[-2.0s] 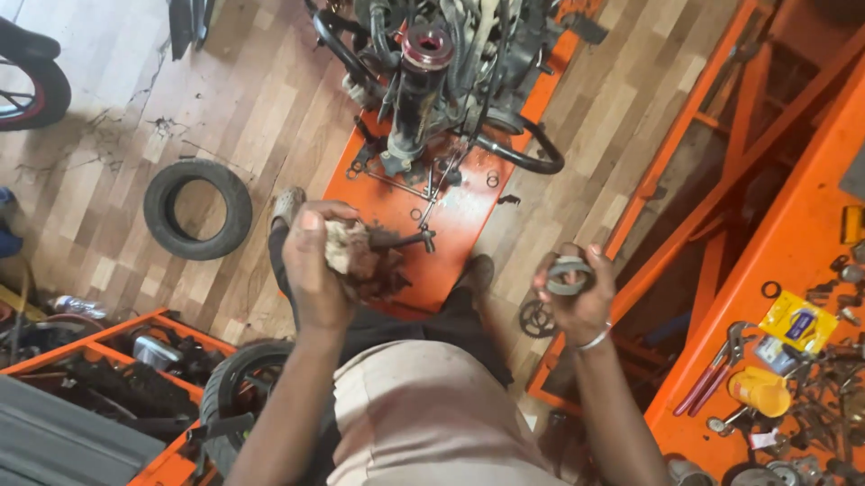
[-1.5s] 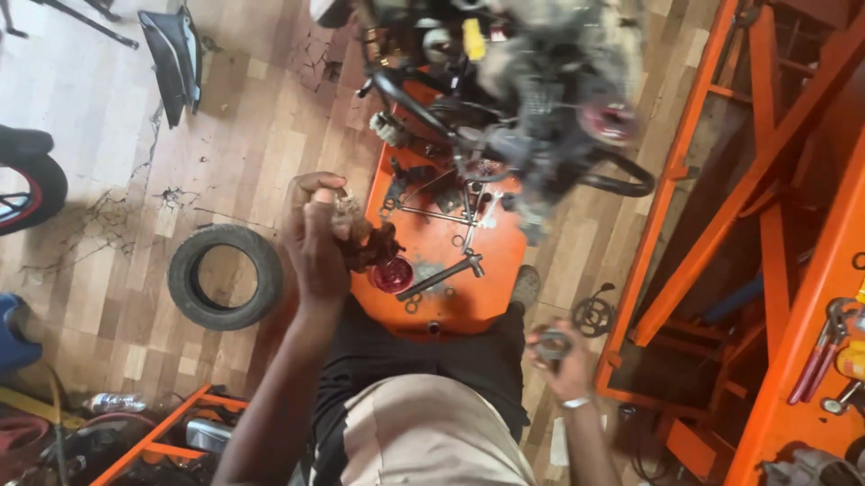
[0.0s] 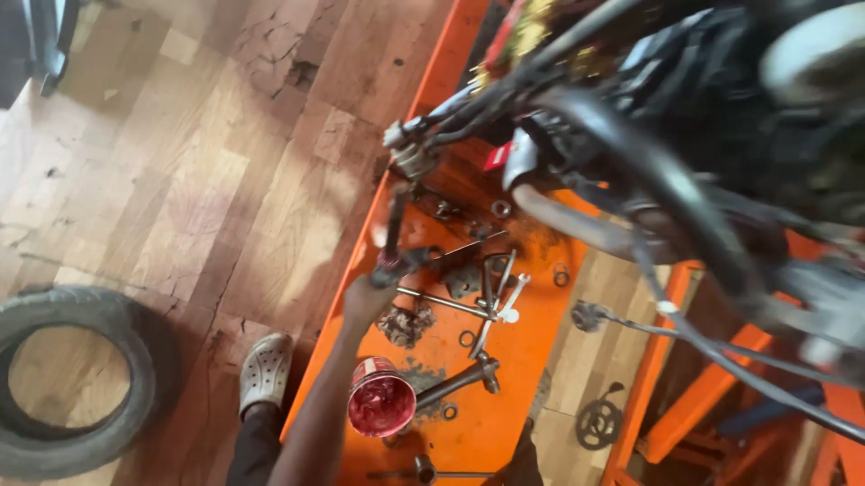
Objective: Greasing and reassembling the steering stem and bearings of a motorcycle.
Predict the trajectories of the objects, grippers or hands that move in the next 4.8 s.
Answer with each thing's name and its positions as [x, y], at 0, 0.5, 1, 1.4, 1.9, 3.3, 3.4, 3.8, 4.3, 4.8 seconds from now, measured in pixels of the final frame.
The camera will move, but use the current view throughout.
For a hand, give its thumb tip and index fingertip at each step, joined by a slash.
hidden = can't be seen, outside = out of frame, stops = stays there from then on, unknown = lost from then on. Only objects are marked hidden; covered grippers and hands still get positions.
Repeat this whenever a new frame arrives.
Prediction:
steering stem with lower triple clamp: [393, 257] outside outside outside outside outside outside outside outside outside
left hand: [396, 289]/[385, 294] outside outside outside outside outside outside/[491, 479] outside outside outside

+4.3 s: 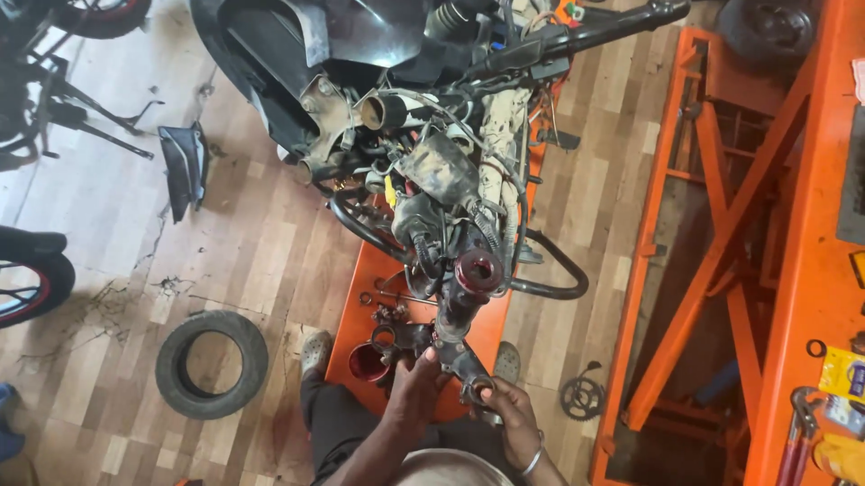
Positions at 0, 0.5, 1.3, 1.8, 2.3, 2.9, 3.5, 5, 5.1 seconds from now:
steering stem with lower triple clamp: [439, 346] [439, 341] [437, 341] [437, 340] [438, 341] [447, 331] [452, 338] [454, 330] [458, 330]
round metal bearing dust cover: [488, 414] [485, 411] [483, 411] [485, 411] [493, 415] [545, 260] hidden hidden hidden
steering stem nut: hidden hidden hidden hidden hidden [558, 252] [554, 276] hidden hidden
left hand: [427, 353]/[434, 343] [426, 348]/[436, 336] [426, 348]/[432, 336] [425, 345]/[432, 330] [436, 342]/[434, 333] [443, 328]/[447, 321] [456, 334]/[451, 322] [456, 329]/[447, 314] [456, 327]/[445, 316]
right hand: [484, 391]/[471, 392] [482, 387]/[470, 389] [481, 388]/[469, 388] [482, 386]/[471, 386] [489, 387]/[476, 386] [534, 277]/[497, 206] [535, 308]/[497, 227] [544, 276]/[486, 256] [561, 269]/[501, 251]

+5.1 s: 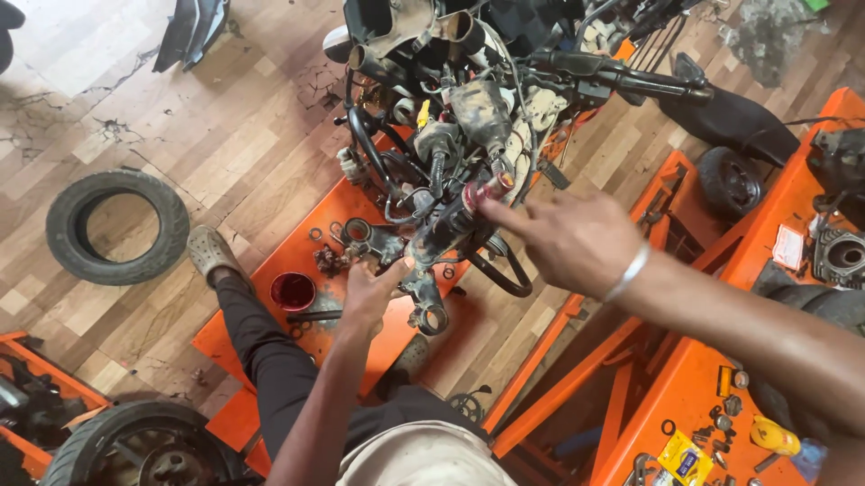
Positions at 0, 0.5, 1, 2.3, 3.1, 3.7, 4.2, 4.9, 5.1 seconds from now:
steering stem with lower triple clamp: [406, 266] [403, 255] [402, 254] [401, 247] [399, 257] [400, 253] stops
round metal bearing dust cover: hidden hidden hidden [466, 274] hidden hidden [524, 200] [523, 228] [521, 158]
left hand: [406, 260]/[399, 250] [405, 254]/[404, 247] [400, 248]/[397, 251] [403, 243]/[405, 248] [406, 249]/[403, 247] [401, 247]/[402, 241] stops
right hand: [532, 227]/[490, 191] [525, 236]/[504, 198] [463, 237]/[492, 174] [473, 236]/[486, 176] [500, 194]/[487, 161] [513, 215]/[467, 170] [512, 210]/[508, 151] [547, 233]/[561, 168] [516, 180]/[589, 113]

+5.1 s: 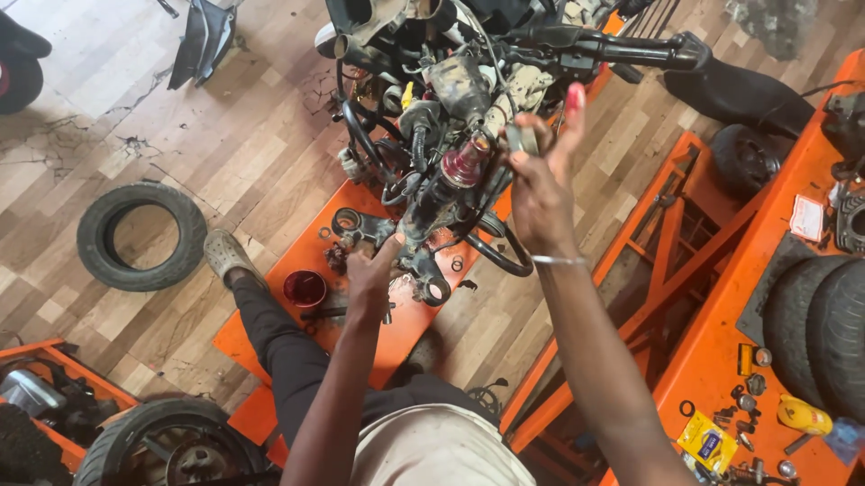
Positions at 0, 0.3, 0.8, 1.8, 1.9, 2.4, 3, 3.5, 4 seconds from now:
round metal bearing dust cover: [516, 140] [475, 144] [464, 159] [458, 172] stops
steering stem nut: [528, 139] [491, 134] [485, 144] [483, 144] [496, 130] [484, 146] [460, 161] stops
right hand: [512, 160]/[581, 91] [482, 169]/[528, 68] [479, 175]/[511, 79] [475, 193]/[455, 90] [488, 174]/[479, 86] [485, 165]/[477, 80] [468, 174]/[425, 87] [472, 169]/[435, 79] [448, 166]/[429, 92]

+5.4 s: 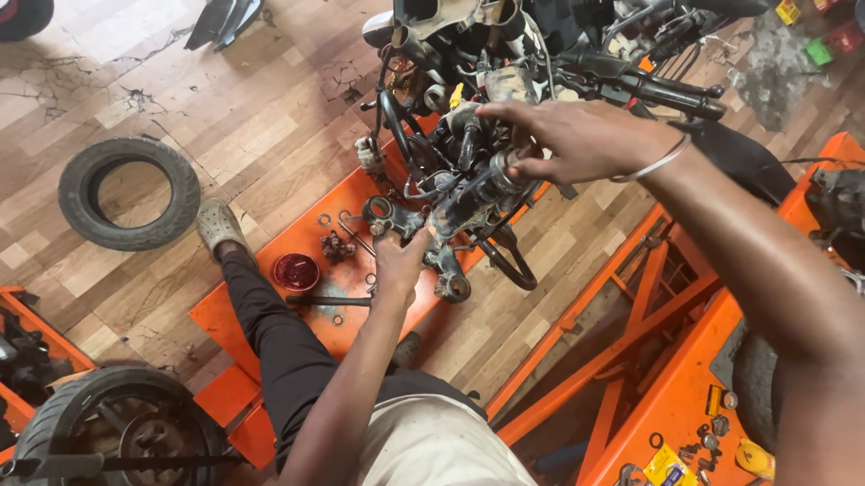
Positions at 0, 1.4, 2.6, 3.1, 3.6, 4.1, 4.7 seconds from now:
right hand: [501, 162]/[480, 107] [500, 151]/[487, 110] [502, 166]/[487, 106] [501, 147]/[494, 111] [502, 158]/[491, 106] [497, 152]/[488, 102] [505, 147]/[502, 103]

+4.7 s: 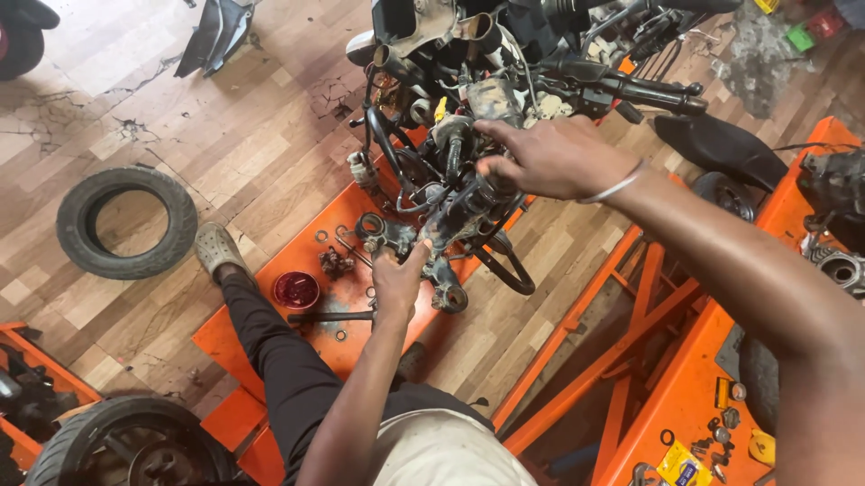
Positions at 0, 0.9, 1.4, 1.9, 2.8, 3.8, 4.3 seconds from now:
right hand: [479, 162]/[473, 120] [474, 170]/[464, 130] [478, 159]/[477, 136] [486, 161]/[472, 124] [487, 150]/[469, 115] [493, 154]/[488, 129] [473, 145]/[487, 142]

